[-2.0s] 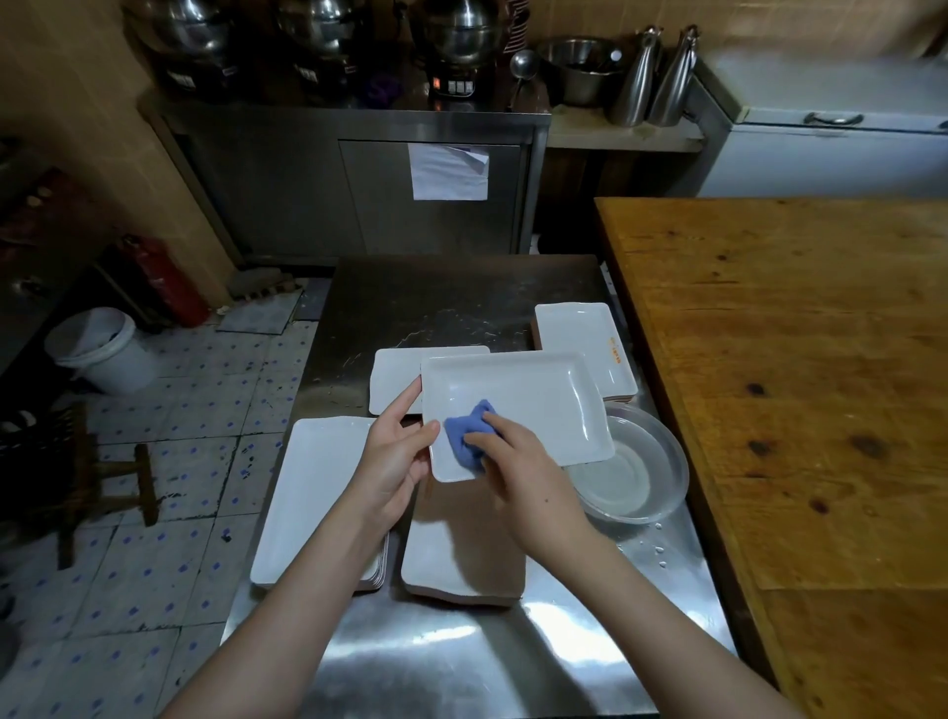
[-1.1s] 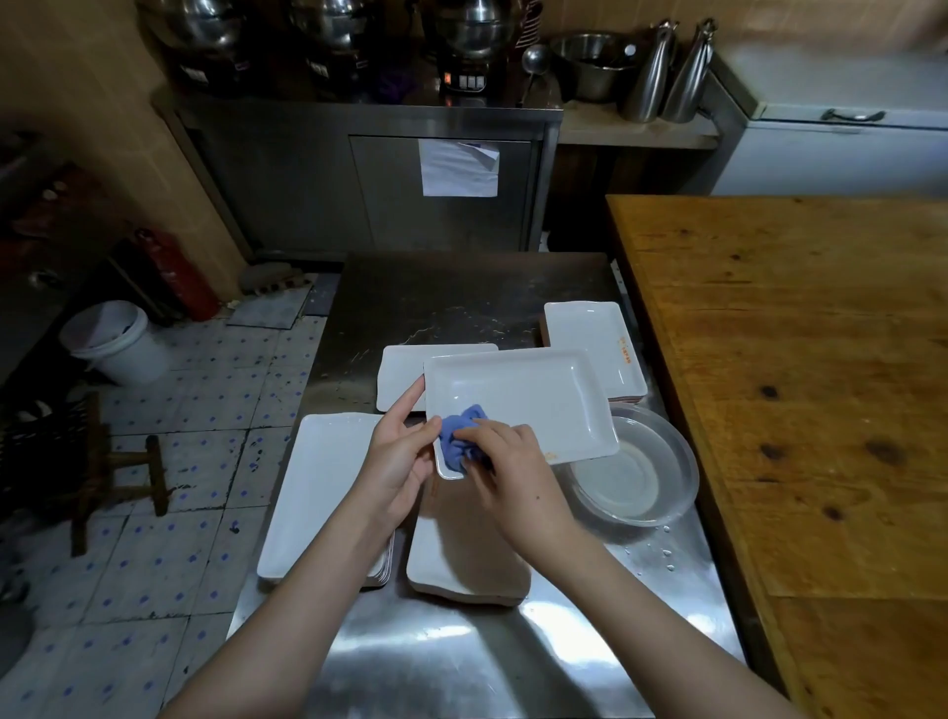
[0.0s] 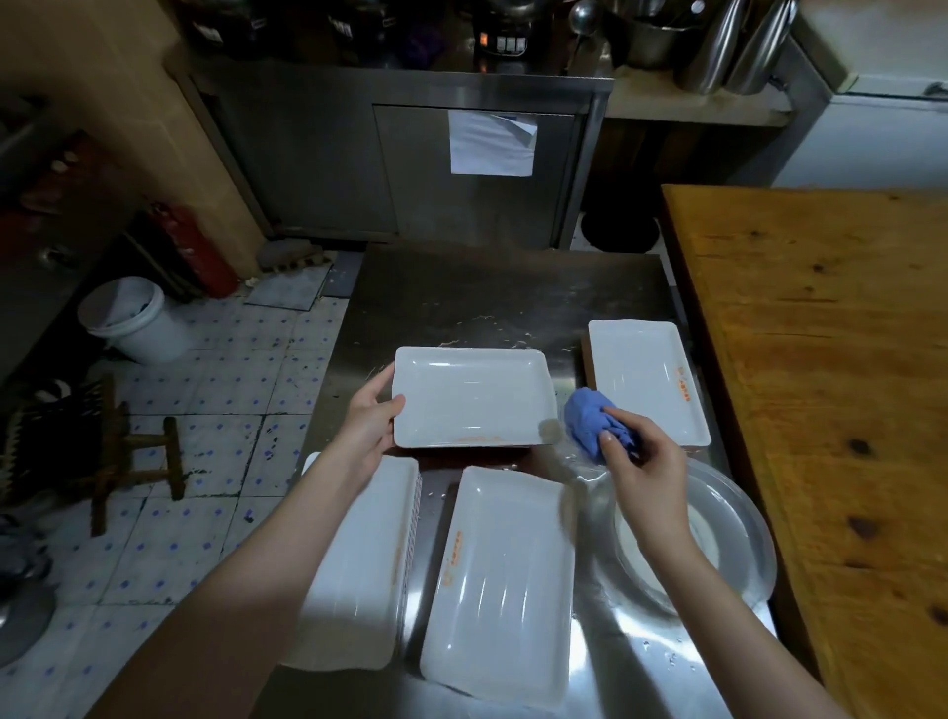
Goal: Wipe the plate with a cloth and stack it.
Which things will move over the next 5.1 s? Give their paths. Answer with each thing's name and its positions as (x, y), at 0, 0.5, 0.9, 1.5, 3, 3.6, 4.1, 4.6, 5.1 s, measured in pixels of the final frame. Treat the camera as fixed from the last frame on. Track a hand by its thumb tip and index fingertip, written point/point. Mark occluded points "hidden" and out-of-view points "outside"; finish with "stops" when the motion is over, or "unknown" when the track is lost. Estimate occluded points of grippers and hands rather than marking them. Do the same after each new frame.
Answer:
blue cloth: (594, 422) (600, 439) (590, 444) (713, 473) (736, 479) (742, 477) (679, 478) (566, 491) (631, 477)
white rectangular plate: (647, 381) (647, 381) (647, 381) (647, 381) (604, 385) (591, 390) (590, 469) (609, 553) (588, 546)
left hand: (406, 401)/(398, 365) (397, 400)/(395, 374) (410, 400)/(392, 368) (572, 421)/(567, 398) (572, 425)/(550, 388) (530, 402)/(519, 367) (517, 462)/(504, 408) (542, 545)/(535, 465) (518, 549)/(507, 455)
right hand: (603, 435)/(600, 412) (608, 451)/(607, 428) (599, 456)/(596, 434) (721, 485)/(727, 460) (742, 492)/(751, 468) (749, 490)/(765, 468) (691, 490)/(697, 463) (569, 508)/(563, 476) (629, 494)/(627, 463)

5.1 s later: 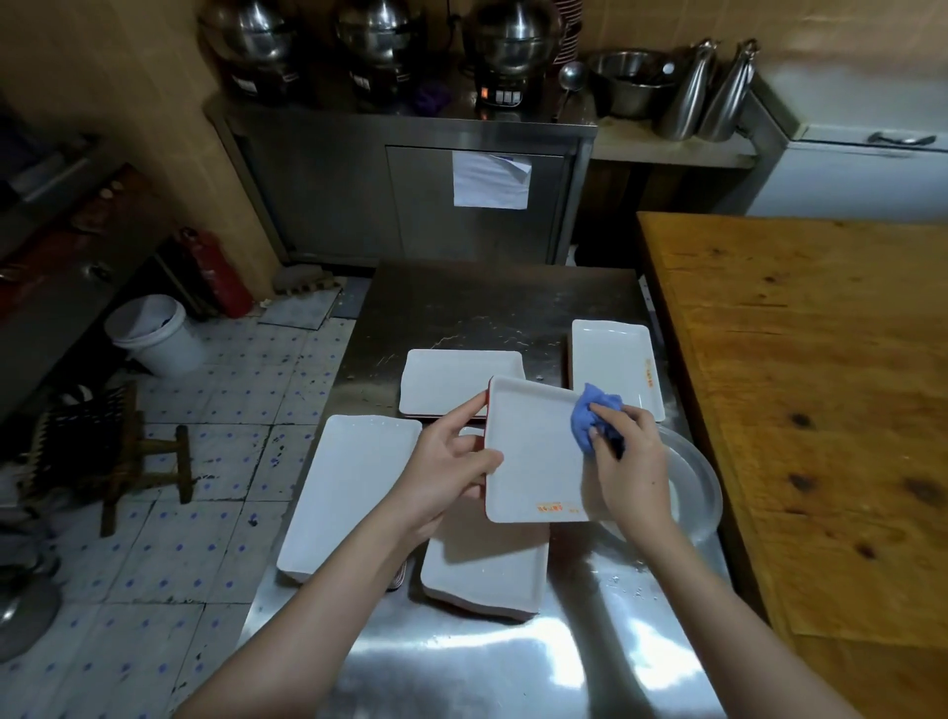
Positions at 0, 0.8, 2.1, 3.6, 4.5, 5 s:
blue cloth: (595, 418) (585, 413) (520, 439) (595, 454) (592, 450) (483, 456)
white rectangular plate: (555, 452) (544, 459) (569, 446) (536, 448) (528, 444) (532, 428)
left hand: (502, 457)/(495, 391) (492, 467)/(490, 407) (490, 454)/(491, 404) (468, 454)/(460, 403) (461, 454)/(457, 407) (456, 440)/(454, 402)
right hand: (594, 431)/(592, 407) (586, 436)/(580, 408) (525, 467)/(511, 437) (599, 478)/(594, 448) (593, 473)/(592, 445) (485, 477)/(480, 456)

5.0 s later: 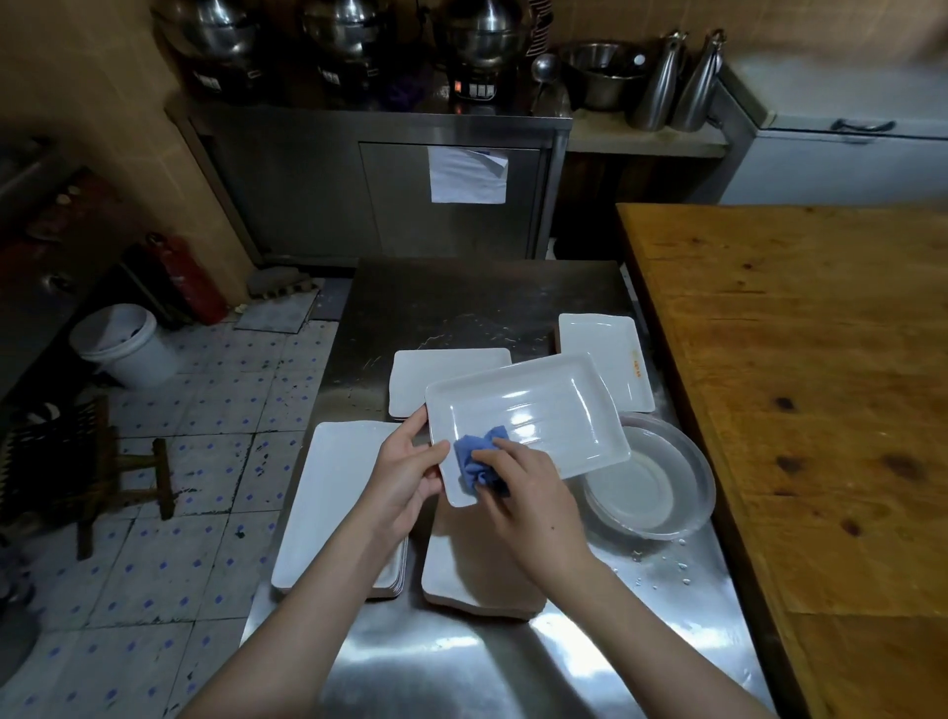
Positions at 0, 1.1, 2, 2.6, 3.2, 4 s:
blue cloth: (480, 458) (582, 395) (579, 410) (649, 430) (685, 442) (666, 432)
white rectangular plate: (527, 427) (456, 372) (456, 382) (445, 378) stops
white rectangular plate: (607, 359) (607, 359) (607, 359) (607, 359) (600, 355) (570, 365)
left hand: (451, 442)/(447, 403) (391, 359)/(388, 347) (417, 377)/(406, 353) (550, 395)/(546, 382) (546, 388)/(556, 381) (526, 394)/(512, 367)
right hand: (483, 479)/(477, 458) (583, 416)/(581, 392) (581, 429)/(574, 401) (644, 447)/(645, 417) (680, 459)/(684, 430) (660, 449)/(661, 421)

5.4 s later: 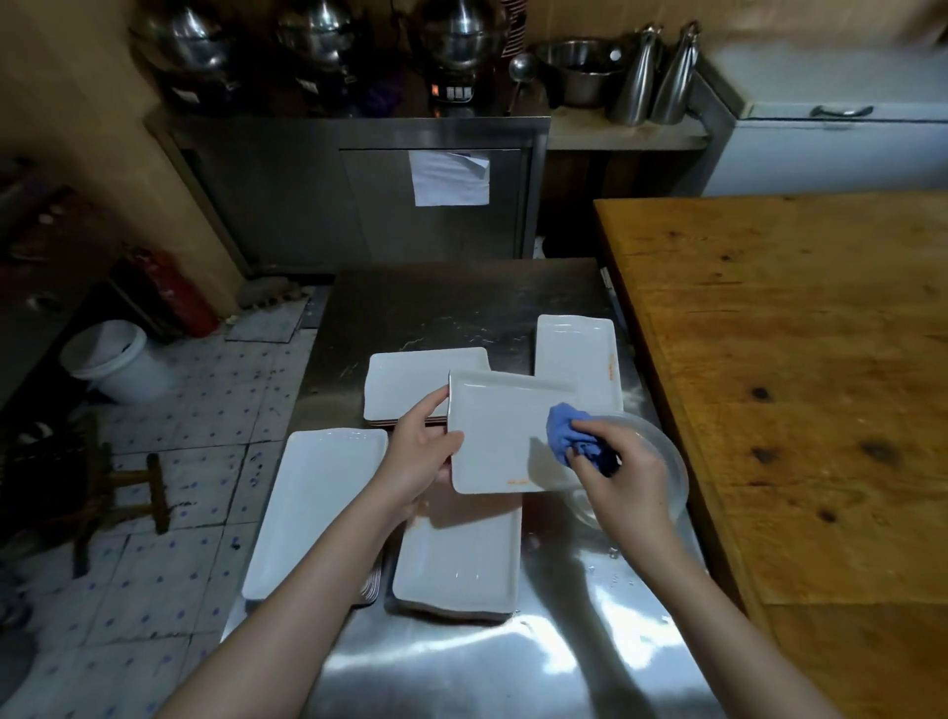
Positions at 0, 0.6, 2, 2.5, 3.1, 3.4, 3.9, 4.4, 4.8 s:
blue cloth: (573, 434) (501, 420) (502, 419) (541, 419) (443, 453) (530, 426) (440, 465) (538, 436) (446, 463)
white rectangular plate: (530, 433) (529, 465) (514, 450) (502, 448) (503, 436) (484, 432) (495, 429) (483, 432) (494, 428)
left hand: (463, 435)/(455, 387) (457, 479)/(459, 411) (437, 472)/(433, 407) (427, 470)/(424, 406) (424, 467)/(425, 408) (412, 461)/(409, 403) (423, 461)/(419, 407) (414, 463)/(410, 407) (418, 464)/(419, 408)
right hand: (575, 453)/(571, 426) (505, 447)/(496, 412) (507, 445)/(494, 417) (546, 445)/(534, 411) (456, 478)/(444, 446) (543, 454)/(537, 418) (446, 486)/(443, 451) (544, 457)/(541, 430) (455, 497)/(450, 464)

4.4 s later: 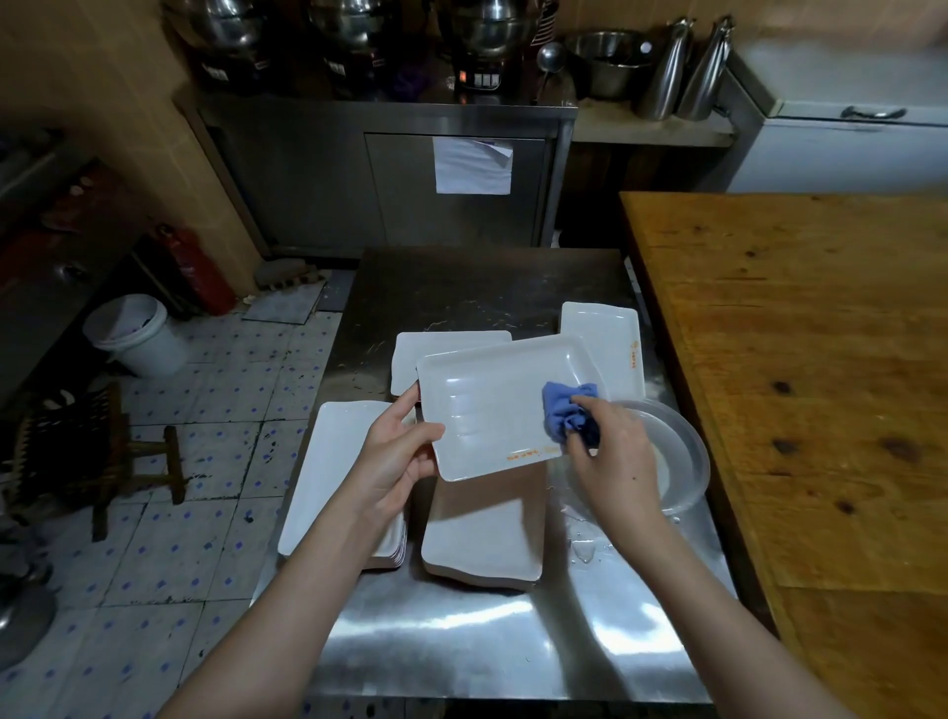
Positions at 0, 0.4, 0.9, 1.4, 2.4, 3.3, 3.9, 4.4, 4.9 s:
blue cloth: (569, 412) (480, 432) (568, 402) (483, 401) (549, 383) (559, 407) (638, 445) (670, 440) (671, 428)
white rectangular plate: (514, 406) (524, 403) (510, 399) (507, 383) (452, 361) stops
left hand: (449, 432)/(446, 379) (452, 434)/(454, 380) (446, 425)/(444, 377) (440, 407)/(439, 364) (395, 357)/(391, 338) (413, 357)/(414, 342) (498, 371)/(509, 368) (557, 358)/(567, 364) (568, 386)/(551, 379)
right hand: (574, 432)/(572, 407) (488, 465)/(485, 433) (574, 424)/(570, 400) (476, 420)/(486, 409) (542, 401)/(546, 377) (557, 400)/(559, 396) (610, 447)/(618, 415) (646, 401)/(663, 442) (638, 416)/(640, 414)

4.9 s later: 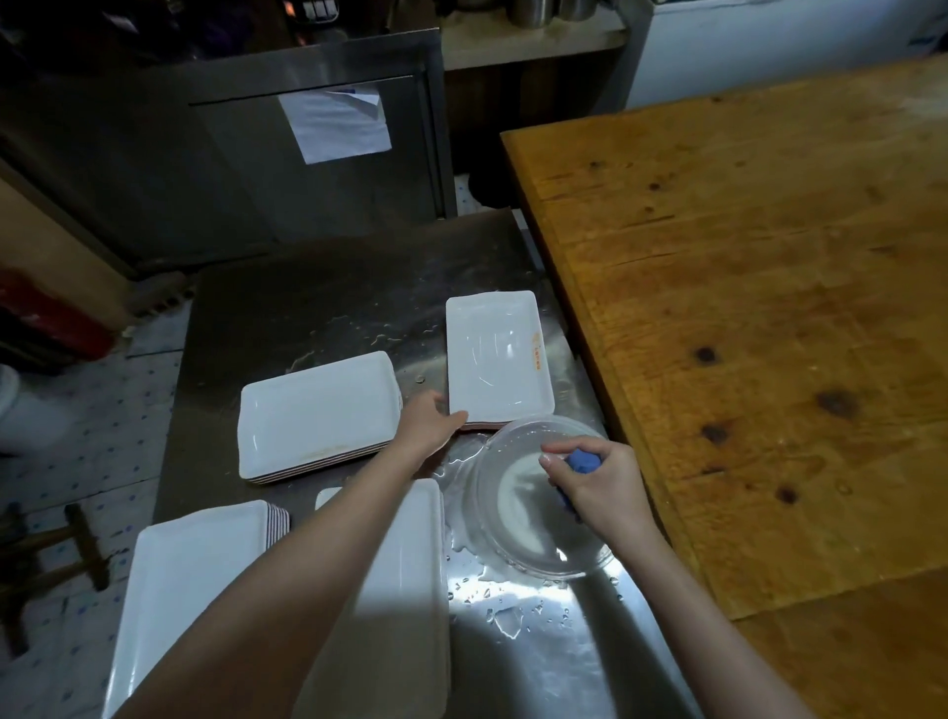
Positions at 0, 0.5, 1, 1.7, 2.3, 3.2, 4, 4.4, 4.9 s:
blue cloth: (579, 467) (571, 458) (575, 457) (571, 468) (582, 470) (414, 494) (407, 483) (306, 510) (427, 476)
white rectangular plate: (498, 357) (487, 355) (466, 363) (452, 357) (428, 378) (371, 526) (335, 569) (360, 560) (333, 557)
left hand: (464, 412)/(446, 403) (429, 409)/(446, 407) (399, 387)/(414, 394) (409, 404)/(413, 374) (362, 420)/(377, 395) (282, 528)/(292, 487) (253, 579)/(252, 530) (265, 580)/(275, 522) (242, 579)/(248, 530)
right hand: (539, 456)/(540, 456) (543, 425)/(566, 477) (545, 427)/(570, 477) (540, 438)/(567, 490) (540, 440)/(580, 485) (383, 487)/(405, 463) (416, 491)/(415, 460) (296, 538)/(299, 486) (448, 488)/(431, 459)

